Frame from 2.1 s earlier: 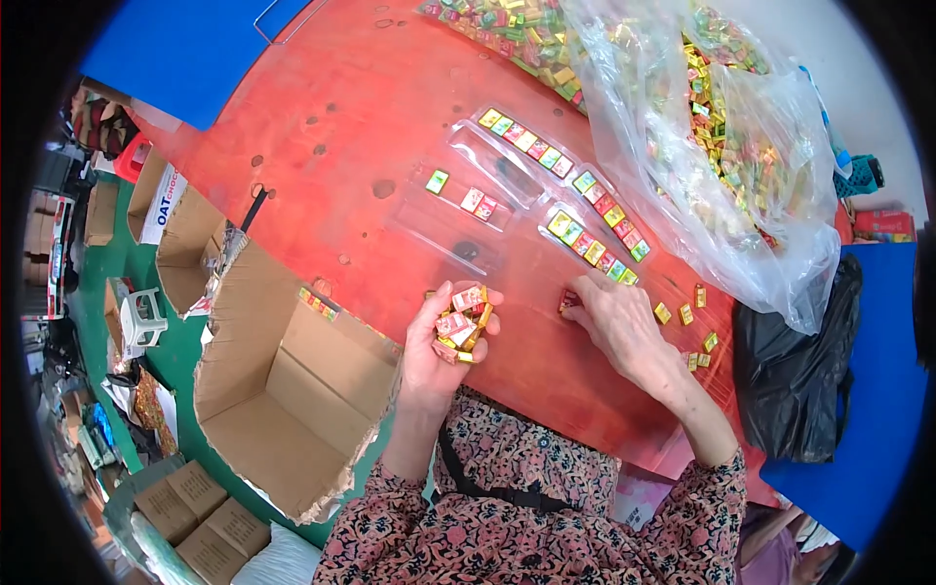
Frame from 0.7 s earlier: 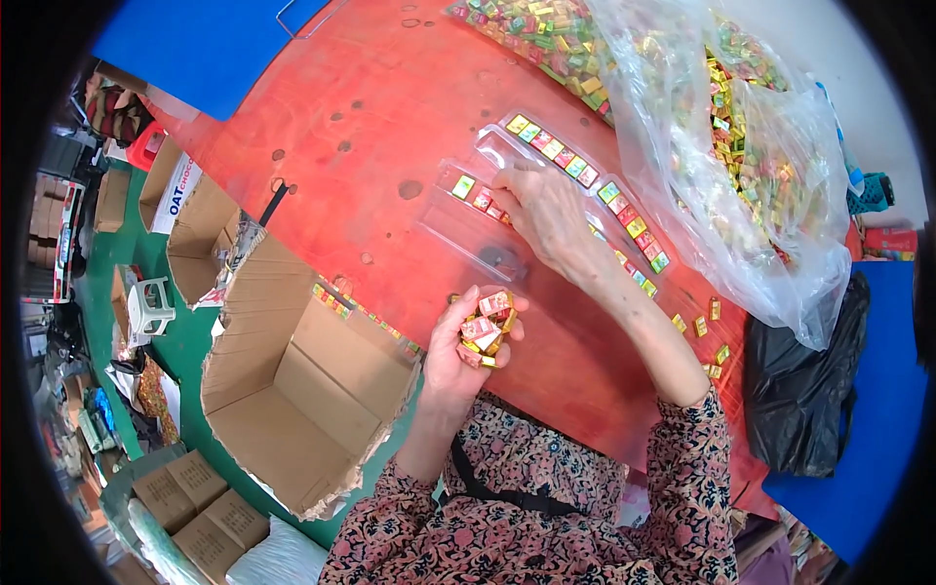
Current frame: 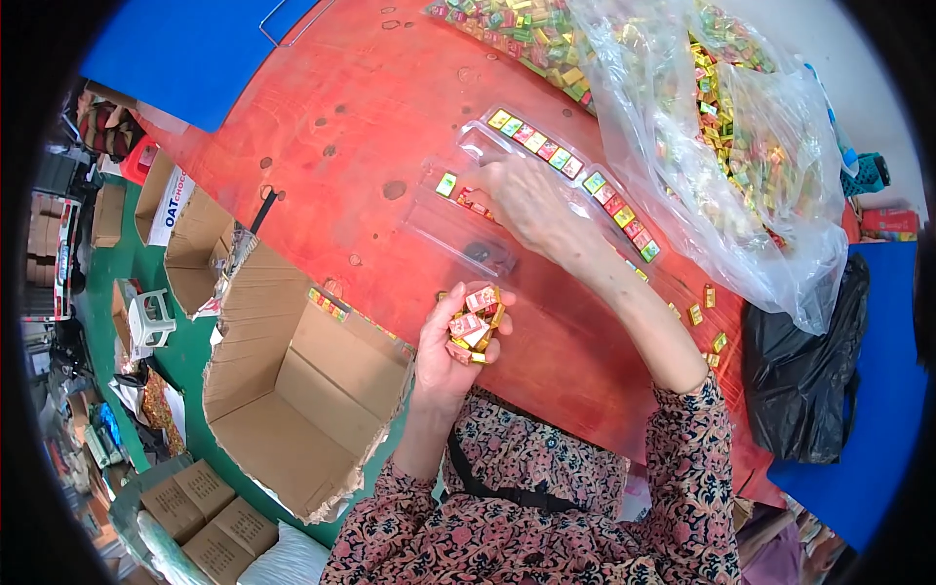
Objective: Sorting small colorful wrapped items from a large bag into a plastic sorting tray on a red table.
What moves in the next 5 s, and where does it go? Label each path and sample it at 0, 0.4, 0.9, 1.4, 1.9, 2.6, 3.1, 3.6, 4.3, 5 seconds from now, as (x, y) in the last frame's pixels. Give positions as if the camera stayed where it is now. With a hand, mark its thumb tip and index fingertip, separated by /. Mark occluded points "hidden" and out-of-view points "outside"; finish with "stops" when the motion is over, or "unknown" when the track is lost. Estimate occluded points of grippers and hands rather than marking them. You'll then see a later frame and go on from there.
green and white wrapped candy: (446, 183) (446, 183) (446, 183) (446, 183) (446, 183) (465, 192) (466, 187) (466, 187) (455, 180) (445, 187)
pink and white wrapped candy: (486, 212) (486, 212) (486, 212) (486, 212) (486, 212) (486, 212) (486, 212) (486, 212) (476, 200) (471, 201)
red and white wrapped candy: (487, 211) (487, 211) (487, 211) (487, 211) (487, 211) (487, 211) (500, 225) (493, 219) (488, 210) (484, 209)
right hand: (485, 191)/(483, 188) (482, 185)/(476, 185) (489, 192)/(484, 183) (496, 192)/(484, 185) (486, 195)/(482, 193) (478, 180)/(479, 177) (513, 222)/(507, 198) (508, 218)/(516, 202) (518, 213)/(521, 211) (508, 222)/(515, 225)

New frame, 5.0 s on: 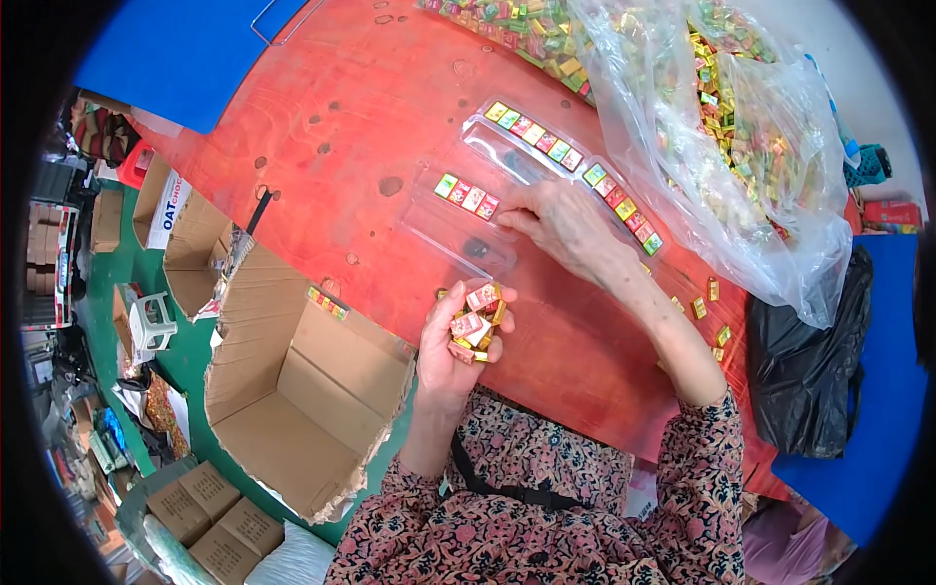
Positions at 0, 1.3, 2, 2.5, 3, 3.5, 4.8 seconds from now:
handful of wrapped candies: (475, 322) (478, 322) (476, 321) (475, 322) (463, 317) (468, 315) (458, 313)
red wrapped candy: hidden (535, 200) (546, 297) stops
pink wrapped candy: hidden (560, 226) (566, 328) stops
green wrapped candy: hidden (547, 216) hidden hidden (568, 244) (586, 264) (730, 260)
left hand: (449, 285)/(487, 284) (454, 285)/(489, 283) (448, 284)/(487, 280) (449, 283)/(486, 280) (437, 284)/(476, 281) (438, 280)/(477, 274) (434, 281)/(468, 274)
right hand: (508, 216)/(516, 219) (543, 187)/(522, 195) (578, 281)/(559, 256) (564, 232)/(559, 229) (570, 253)/(553, 240) (600, 253)/(585, 249) (756, 258)/(753, 245)

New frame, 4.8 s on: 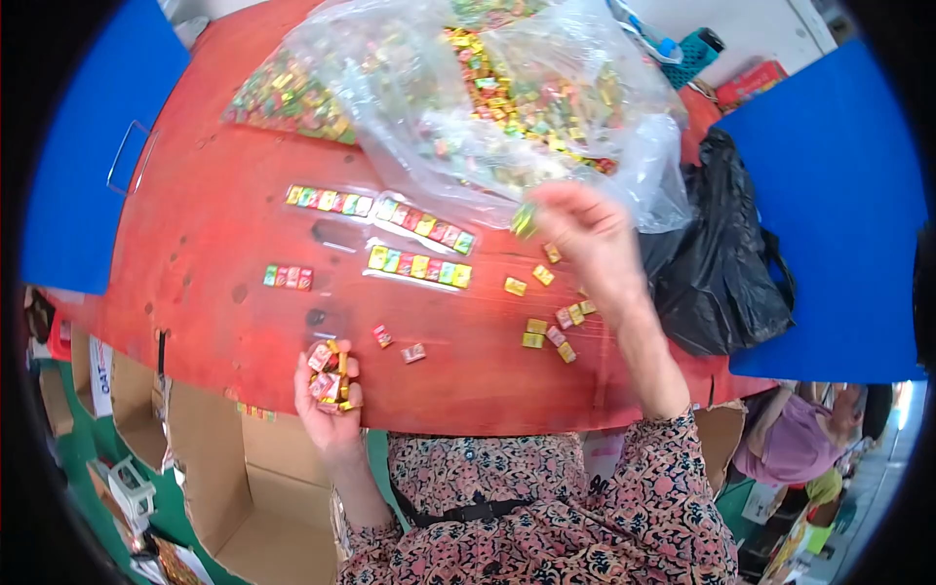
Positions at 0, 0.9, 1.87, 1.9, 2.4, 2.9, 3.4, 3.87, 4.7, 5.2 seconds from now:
pink wrapped candy: hidden hidden (326, 357) (327, 357) (350, 326) (402, 312) hidden hidden (410, 330) (410, 330)
green wrapped candy: hidden hidden hidden hidden hidden (333, 355) (330, 356) (331, 356) (324, 277) (332, 276)
left hand: (300, 357)/(322, 340) (287, 354)/(309, 339) (309, 350)/(331, 340) (310, 350)/(331, 342) (310, 350)/(337, 335) (300, 350)/(335, 334) (296, 352)/(333, 333) (299, 352)/(337, 344) (303, 351)/(346, 327) (302, 352)/(344, 329)
right hand: (552, 205)/(545, 194) (699, 154)/(695, 145) (344, 355)/(324, 340) (341, 356)/(322, 342) (350, 303)/(351, 314) (414, 318)/(412, 307) (372, 343)/(367, 331) (345, 360)/(326, 346) (337, 281)/(331, 260) (343, 264)/(336, 253)

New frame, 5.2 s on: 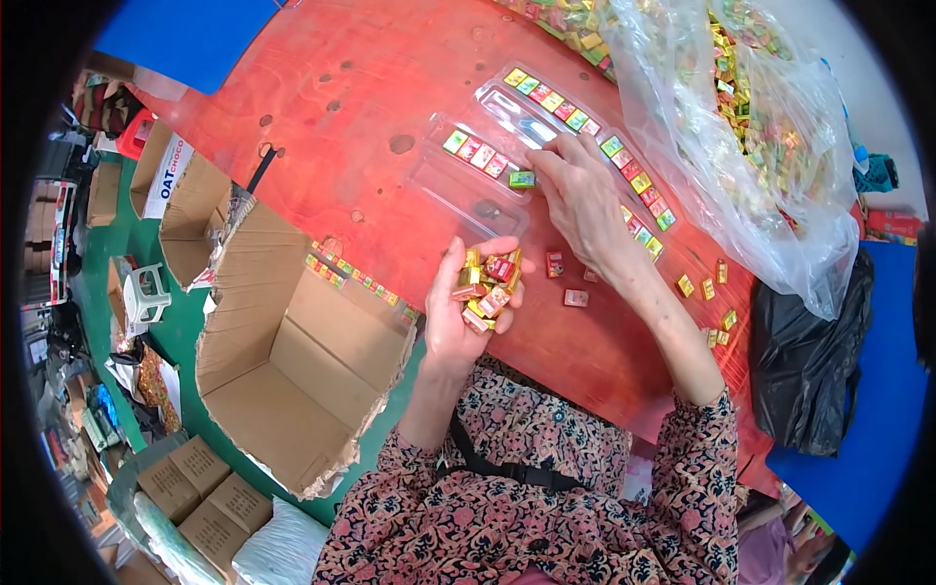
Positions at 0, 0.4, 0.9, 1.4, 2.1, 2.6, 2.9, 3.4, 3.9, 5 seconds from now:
right hand: (542, 173)/(539, 158) (529, 190)/(530, 179) (525, 188)/(525, 176) (525, 184)/(523, 170) (530, 189)/(532, 184) (540, 198)/(531, 188) (542, 193)/(530, 176) (531, 186)/(534, 175) (540, 177)/(545, 168) (541, 172)/(535, 165)

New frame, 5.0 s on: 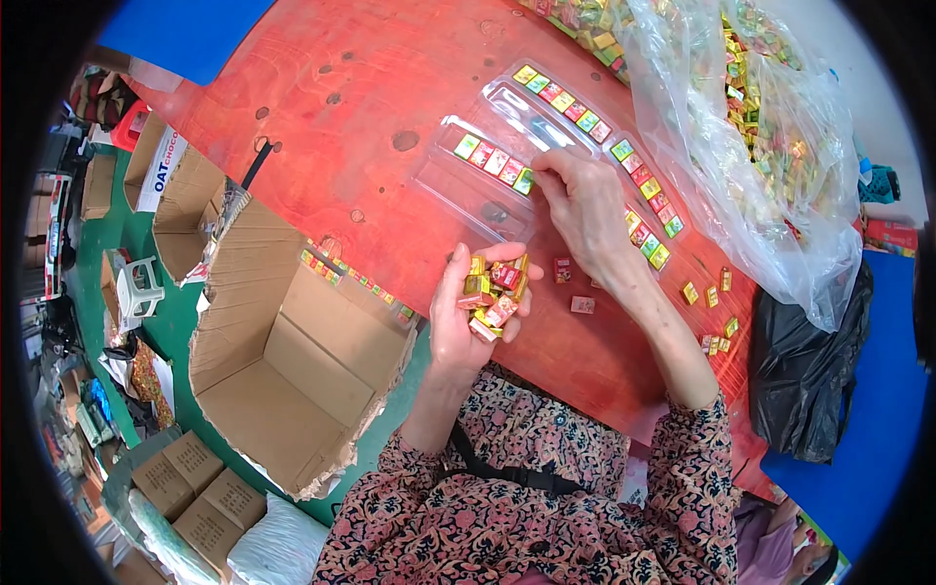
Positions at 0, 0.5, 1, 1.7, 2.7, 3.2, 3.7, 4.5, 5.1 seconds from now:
green wrapped candy: (525, 180) hidden hidden (540, 192) stops
yellow wrapped candy: hidden hidden hidden hidden hidden (534, 201) (496, 153) (496, 159) (679, 235)
right hand: (546, 175)/(541, 167) (528, 192)/(512, 169) (524, 186)/(508, 168) (530, 255)/(518, 237) (522, 259)/(519, 237) (540, 205)/(539, 186) (505, 146)/(502, 134) (508, 149)/(500, 137) (715, 159)/(672, 165)

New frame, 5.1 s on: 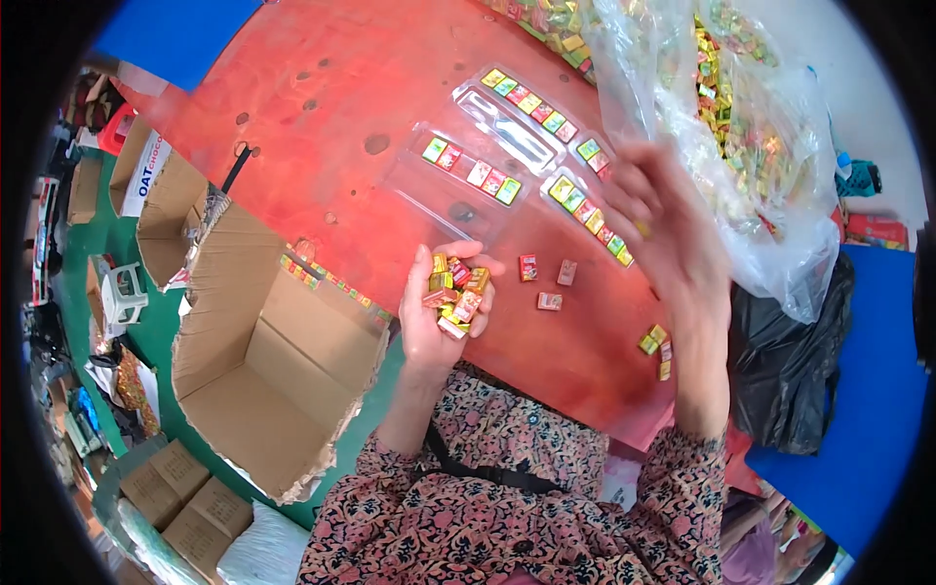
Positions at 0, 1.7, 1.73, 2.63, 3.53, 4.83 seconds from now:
green wrapped candy: (507, 190) (507, 190) (507, 190) (507, 189) (511, 189) (466, 162)
right hand: (678, 151)/(632, 158) (660, 245)/(629, 262) (609, 221)/(595, 232) (516, 198)/(525, 186) (515, 198)/(530, 184) (476, 156)/(484, 151)

